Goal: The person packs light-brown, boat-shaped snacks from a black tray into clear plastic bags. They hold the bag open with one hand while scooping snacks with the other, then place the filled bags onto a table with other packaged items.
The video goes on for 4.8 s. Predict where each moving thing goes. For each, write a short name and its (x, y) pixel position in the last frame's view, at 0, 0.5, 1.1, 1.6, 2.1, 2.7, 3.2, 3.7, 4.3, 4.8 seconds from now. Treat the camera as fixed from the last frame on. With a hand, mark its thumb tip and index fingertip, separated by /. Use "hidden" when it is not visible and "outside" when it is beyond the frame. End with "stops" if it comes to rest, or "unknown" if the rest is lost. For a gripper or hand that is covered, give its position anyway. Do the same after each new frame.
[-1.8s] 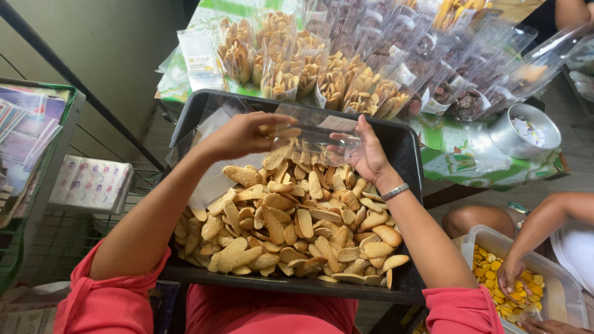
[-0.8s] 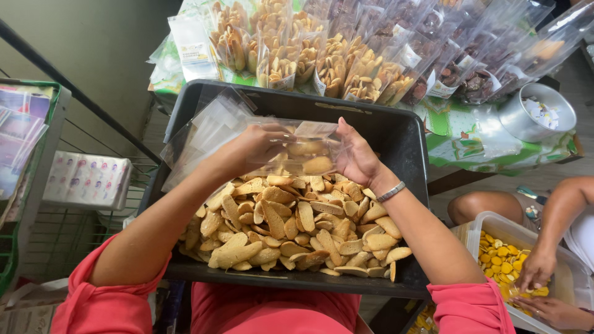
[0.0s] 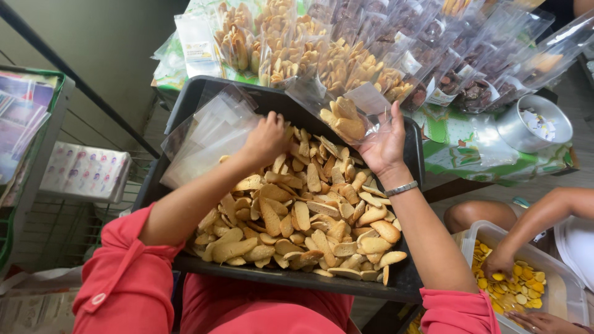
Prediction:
clear plastic bag with label: (339, 111) (335, 112) (336, 115) (337, 113) (337, 111) (337, 113) (345, 111) (344, 111) (342, 109) (325, 121)
first handful of light-brown biscuits: (343, 120) (341, 121) (342, 123) (343, 122) (343, 120) (343, 121) (348, 121) (348, 120) (345, 121) (330, 130)
left hand: (291, 149)/(278, 127) (300, 155)/(322, 141) (306, 160)/(316, 145) (311, 176)/(290, 148) (301, 171)/(304, 144) (294, 172)/(292, 165) (326, 166)/(323, 135) (306, 169)/(323, 146) (264, 100)/(267, 80) (271, 106)/(279, 81)
right hand: (399, 104)/(368, 96) (396, 105)/(364, 99) (397, 105)/(365, 99) (399, 105)/(367, 99) (400, 103)/(368, 96) (400, 104)/(370, 97) (405, 105)/(373, 98) (405, 105)/(375, 96) (401, 105)/(371, 98) (379, 105)/(350, 103)

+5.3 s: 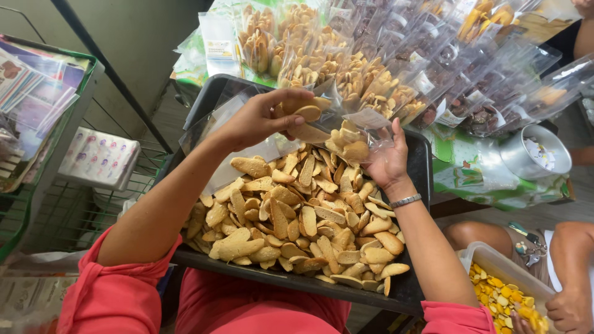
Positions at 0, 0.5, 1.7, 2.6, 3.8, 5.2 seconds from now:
clear plastic bag with label: (345, 132) (329, 153) (344, 133) (362, 124) (368, 126) (362, 125)
second handful of light-brown biscuits: (306, 117) (328, 153) (356, 147) (373, 137) (377, 138) (373, 137)
left hand: (301, 122)/(313, 101) (322, 158)/(338, 133) (287, 131)/(297, 124) (278, 144)/(278, 133) (321, 231)/(334, 212) (297, 240)/(314, 222)
right hand: (399, 120)/(367, 114) (377, 128)/(341, 133) (395, 129)/(367, 121) (420, 121)/(390, 109) (426, 124)/(392, 110) (419, 123)/(387, 111)

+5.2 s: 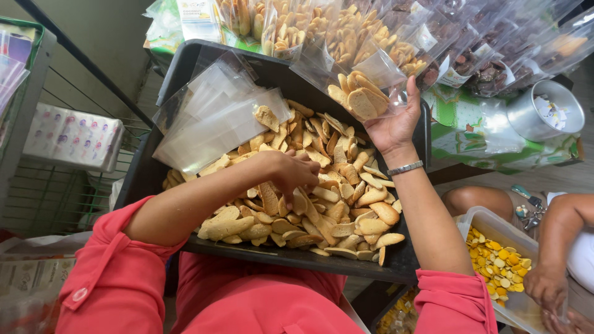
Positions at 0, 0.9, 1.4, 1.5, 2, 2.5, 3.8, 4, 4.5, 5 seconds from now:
clear plastic bag with label: (353, 85) (351, 86) (351, 85) (350, 85) (353, 86) (353, 84) (316, 116) (310, 123) (310, 110) (313, 120)
third handful of light-brown biscuits: hidden hidden hidden hidden hidden (321, 162) (328, 111) (323, 114) (328, 110) (330, 120)
left hand: (289, 213)/(307, 194) (316, 214)/(317, 187) (317, 253)/(337, 225) (319, 255)/(338, 222) (311, 246)/(325, 228) (320, 175)/(327, 162) (313, 117)/(322, 93) (305, 126)/(312, 98) (293, 92)/(299, 83) (294, 125)/(312, 104)
right hand: (416, 78)/(380, 67) (416, 81)/(385, 70) (414, 79)/(385, 70) (413, 81)/(385, 72) (416, 81)/(388, 71) (417, 81)/(386, 70) (367, 92)/(327, 97) (364, 91)/(320, 103) (362, 97)/(323, 100) (359, 96)/(330, 97)

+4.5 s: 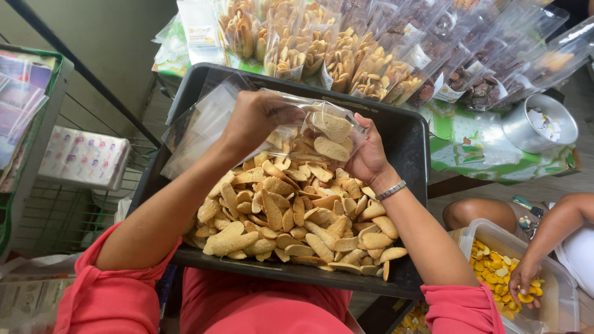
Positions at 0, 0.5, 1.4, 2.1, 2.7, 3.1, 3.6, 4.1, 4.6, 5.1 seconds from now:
clear plastic bag with label: (313, 128) (315, 137) (315, 137) (314, 138) (315, 134) (314, 137) (311, 138) (310, 143) (305, 151) (310, 140)
third handful of light-brown biscuits: (329, 128) (331, 137) (331, 135) (330, 138) (330, 134) (327, 136) (329, 144) (330, 143) (321, 145) (322, 134)
left hand: (297, 112)/(302, 104) (298, 143)/(314, 122) (304, 129)/(312, 128) (307, 156)/(302, 156) (298, 143)/(304, 139) (301, 135)/(304, 144) (310, 150)/(314, 133) (310, 171)/(323, 149) (317, 171)/(317, 158) (302, 152)/(311, 143)
right hand: (361, 115)/(324, 119) (359, 114)/(331, 116) (359, 115)/(330, 118) (358, 117)/(329, 120) (360, 116)/(329, 118) (357, 114)/(323, 122) (366, 121)/(330, 109) (353, 120)/(324, 125) (345, 117)/(321, 125) (351, 116)/(327, 119)

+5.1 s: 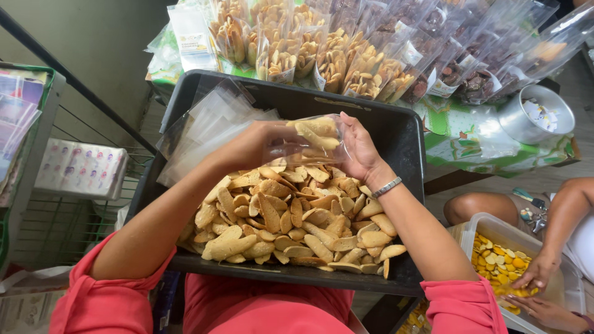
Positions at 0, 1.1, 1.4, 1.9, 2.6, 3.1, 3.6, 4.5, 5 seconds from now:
clear plastic bag with label: (304, 140) (341, 106) (334, 107) (334, 109) (333, 112) (338, 113) (340, 113) (339, 106) (318, 121)
third handful of light-brown biscuits: (316, 134) (359, 107) (355, 113) (355, 116) (355, 118) (361, 119) (363, 119) (362, 114) (340, 130)
fourth handful of light-brown biscuits: hidden hidden hidden hidden (303, 182) (294, 187) (316, 181) (246, 72) (286, 111)
left hand: (297, 152)/(305, 143) (265, 181)/(278, 169) (270, 198)/(270, 188) (267, 202)/(274, 186) (295, 184)/(306, 168) (294, 203)/(309, 181) (304, 189)/(328, 167) (244, 88)/(247, 51) (282, 116)/(288, 96)
right hand: (344, 114)/(321, 118) (386, 91)/(354, 92) (378, 95)/(351, 96) (380, 97)/(354, 98) (380, 100)/(361, 98) (387, 101)/(369, 98) (388, 102)/(371, 98) (401, 95)/(367, 89) (378, 105)/(351, 94)

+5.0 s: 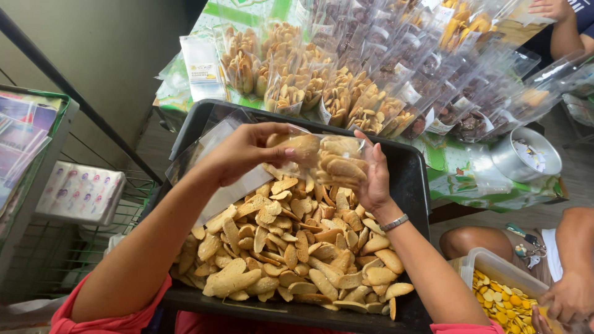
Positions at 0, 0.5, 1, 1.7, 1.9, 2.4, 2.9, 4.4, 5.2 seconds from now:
clear plastic bag with label: (322, 156) (325, 158) (322, 161) (316, 160) (318, 159) (313, 162) (312, 166) (313, 172) (348, 141)
fourth handful of light-brown biscuits: (294, 148) (312, 151) (308, 154) (309, 153) (309, 156) (307, 156) (319, 157) (335, 170) (366, 149)
left hand: (291, 153)/(296, 133) (300, 165)/(305, 153) (295, 163)/(302, 158) (293, 159)/(303, 156) (295, 164)/(303, 158) (290, 161)/(300, 161) (289, 155)/(300, 153) (292, 169)/(302, 157) (305, 294)/(339, 261)
right hand: (381, 144)/(354, 132) (386, 143)/(356, 128) (378, 141)/(345, 134) (370, 140)/(344, 133) (379, 143)/(343, 136) (363, 150)/(339, 138) (338, 178)/(336, 137) (359, 156)/(333, 146) (398, 141)/(366, 136)

